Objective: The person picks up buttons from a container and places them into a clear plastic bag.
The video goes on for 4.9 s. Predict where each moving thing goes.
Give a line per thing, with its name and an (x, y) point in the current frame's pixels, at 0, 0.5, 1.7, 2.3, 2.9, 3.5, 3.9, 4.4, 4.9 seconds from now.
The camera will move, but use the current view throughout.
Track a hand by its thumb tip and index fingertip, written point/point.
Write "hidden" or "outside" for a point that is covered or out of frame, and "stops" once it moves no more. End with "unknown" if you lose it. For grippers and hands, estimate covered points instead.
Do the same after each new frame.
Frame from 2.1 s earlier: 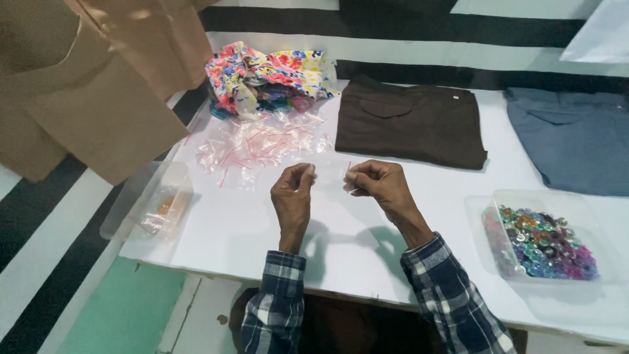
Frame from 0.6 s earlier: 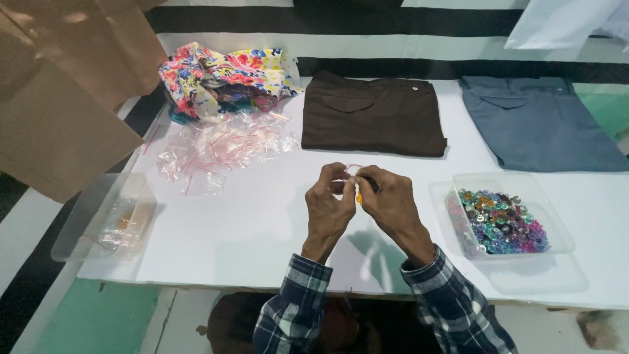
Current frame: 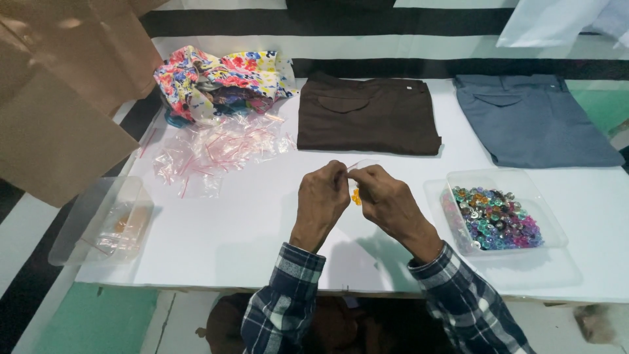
small clear zip bag: (352, 178) (350, 184) (334, 185) (347, 188) (345, 195) (344, 184) (353, 191) (348, 192) (342, 188)
left hand: (340, 176)/(347, 173) (333, 179)/(340, 175) (319, 176)/(324, 173) (336, 177)/(342, 173) (335, 172)/(341, 173) (329, 173)/(335, 172) (336, 176)/(343, 174) (338, 171)/(344, 171) (327, 173)/(333, 172)
right hand: (361, 186)/(348, 173) (362, 187)/(357, 185) (372, 198)/(368, 188) (358, 181)/(346, 172) (352, 184)/(350, 184) (367, 201)/(365, 193) (365, 176)/(356, 165) (359, 179)/(350, 176) (364, 197)/(361, 189)

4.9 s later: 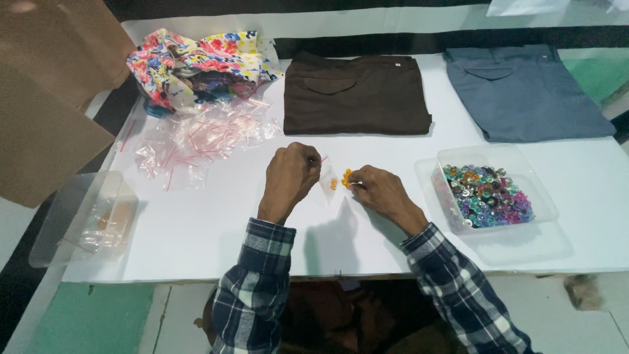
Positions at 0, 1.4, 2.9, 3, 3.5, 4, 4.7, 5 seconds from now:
small clear zip bag: (329, 179) (336, 188) (339, 189) (336, 187) (326, 182) (333, 185) (335, 187) (322, 185)
pile of orange buttons: (347, 178) (341, 191) (342, 193) (339, 191) (331, 192) (336, 195) (338, 192) (326, 195)
right hand: (353, 186)/(350, 178) (338, 174)/(334, 175) (341, 173)/(335, 169) (336, 174)/(333, 171) (355, 178)/(350, 169) (344, 169)/(339, 158) (337, 164)/(330, 161) (354, 171)/(345, 164)

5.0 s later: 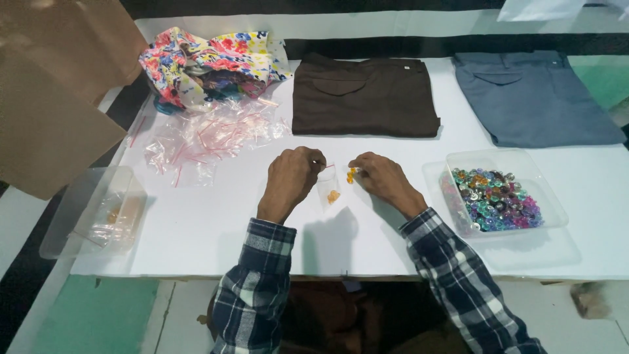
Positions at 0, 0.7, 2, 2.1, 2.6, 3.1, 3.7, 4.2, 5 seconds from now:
small clear zip bag: (329, 187) (345, 192) (342, 193) (342, 191) (331, 187) (330, 187) (338, 188) (349, 183) (344, 198)
pile of orange buttons: (333, 197) (347, 197) (346, 198) (346, 195) (334, 193) (333, 192) (341, 194) (350, 195) (344, 208)
left hand: (312, 168)/(322, 165) (329, 168)/(340, 163) (327, 169)/(335, 164) (328, 169)/(339, 165) (313, 172)/(324, 165) (313, 172)/(323, 163) (324, 166)/(334, 162) (347, 177)/(338, 156) (347, 179)/(345, 180)
right hand: (360, 174)/(351, 166) (348, 172)/(338, 165) (343, 178)/(336, 170) (344, 176)/(335, 170) (359, 173)/(355, 163) (347, 168)/(346, 161) (348, 179)/(351, 151) (353, 170)/(354, 165) (346, 178)/(345, 178)

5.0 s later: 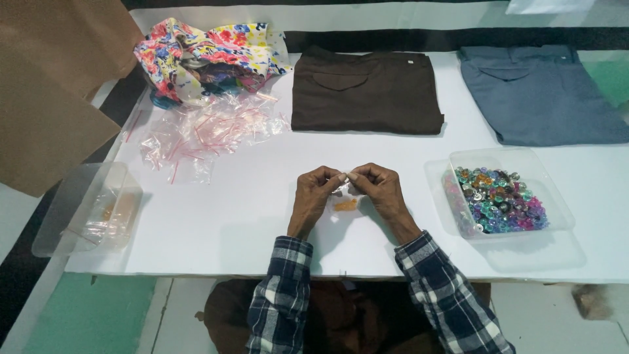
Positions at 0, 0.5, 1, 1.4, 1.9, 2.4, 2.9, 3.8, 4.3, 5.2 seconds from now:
small clear zip bag: (345, 196) (342, 195) (327, 174) (326, 177) (286, 173) (111, 190) (104, 215) (113, 235) (119, 247) hidden
pile of orange buttons: (345, 206) (342, 204) (338, 179) (337, 178) (296, 171) (122, 183) (106, 212) (118, 233) (125, 245) hidden
left hand: (348, 176)/(346, 177) (344, 175)/(344, 177) (309, 168)/(312, 169) (316, 172)/(315, 172) (283, 177)/(282, 174) (126, 204)/(111, 204) (116, 225)/(113, 214) (166, 203)/(157, 190) (307, 189)/(305, 170) (487, 196)/(489, 192)
right hand: (347, 175)/(346, 176) (343, 172)/(341, 174) (348, 173)/(351, 161) (344, 174)/(346, 160) (311, 173)/(313, 155) (155, 170)/(154, 154) (140, 188)/(124, 190) (178, 191)/(173, 165) (318, 164)/(325, 140) (532, 199)/(520, 195)

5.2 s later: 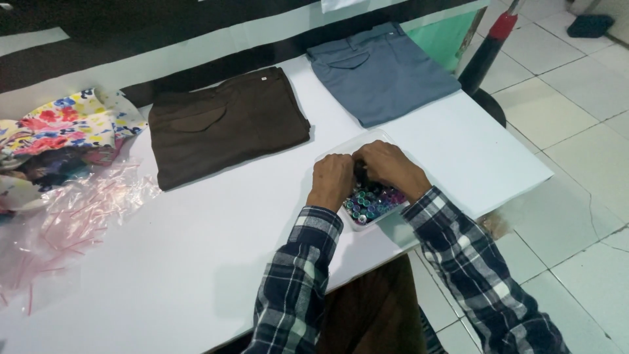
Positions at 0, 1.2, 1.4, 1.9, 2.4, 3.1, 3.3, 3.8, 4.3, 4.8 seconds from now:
left hand: (345, 174)/(345, 170) (351, 164)/(356, 160) (347, 164)/(353, 158) (348, 163)/(355, 160) (353, 164)/(359, 153) (353, 167)/(361, 153) (353, 173)/(359, 167) (365, 170)/(364, 167) (367, 164)/(374, 154) (369, 159)/(375, 151)
right hand: (367, 166)/(361, 166) (372, 176)/(368, 174) (370, 161)/(365, 162) (374, 170)/(374, 168) (369, 158)/(361, 156) (365, 162)/(360, 155) (374, 160)/(371, 155) (382, 158)/(380, 156) (383, 159)/(376, 148) (379, 157)/(371, 148)

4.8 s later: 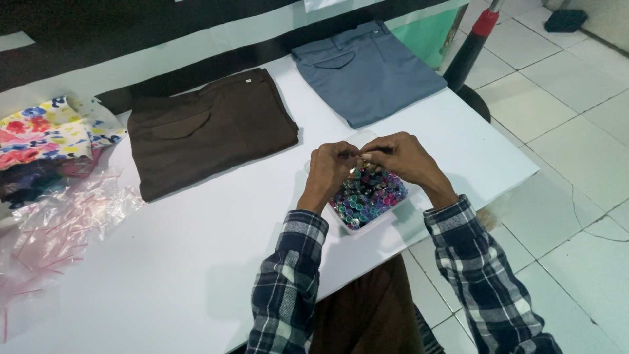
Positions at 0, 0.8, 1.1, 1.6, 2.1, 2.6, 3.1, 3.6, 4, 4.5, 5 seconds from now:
few orange buttons: (362, 157) (357, 158) (334, 147) (233, 209) (227, 208) (231, 209) (231, 215) stops
left hand: (356, 161)/(362, 152) (356, 159)/(361, 152) (333, 151)/(338, 141) (234, 213)/(235, 205) (231, 214)/(229, 206) (234, 215)/(227, 204) (321, 172)/(322, 162) (344, 168)/(346, 166) (343, 171)/(346, 168) (344, 161)/(353, 155) (348, 160)/(358, 154)
right hand: (366, 158)/(357, 150) (362, 159)/(355, 147) (344, 148)/(334, 135) (239, 210)/(233, 201) (233, 210)/(227, 201) (234, 208)/(231, 197) (345, 162)/(340, 155) (372, 167)/(370, 166) (375, 161)/(366, 160) (371, 150)/(361, 146) (376, 166)/(373, 166)

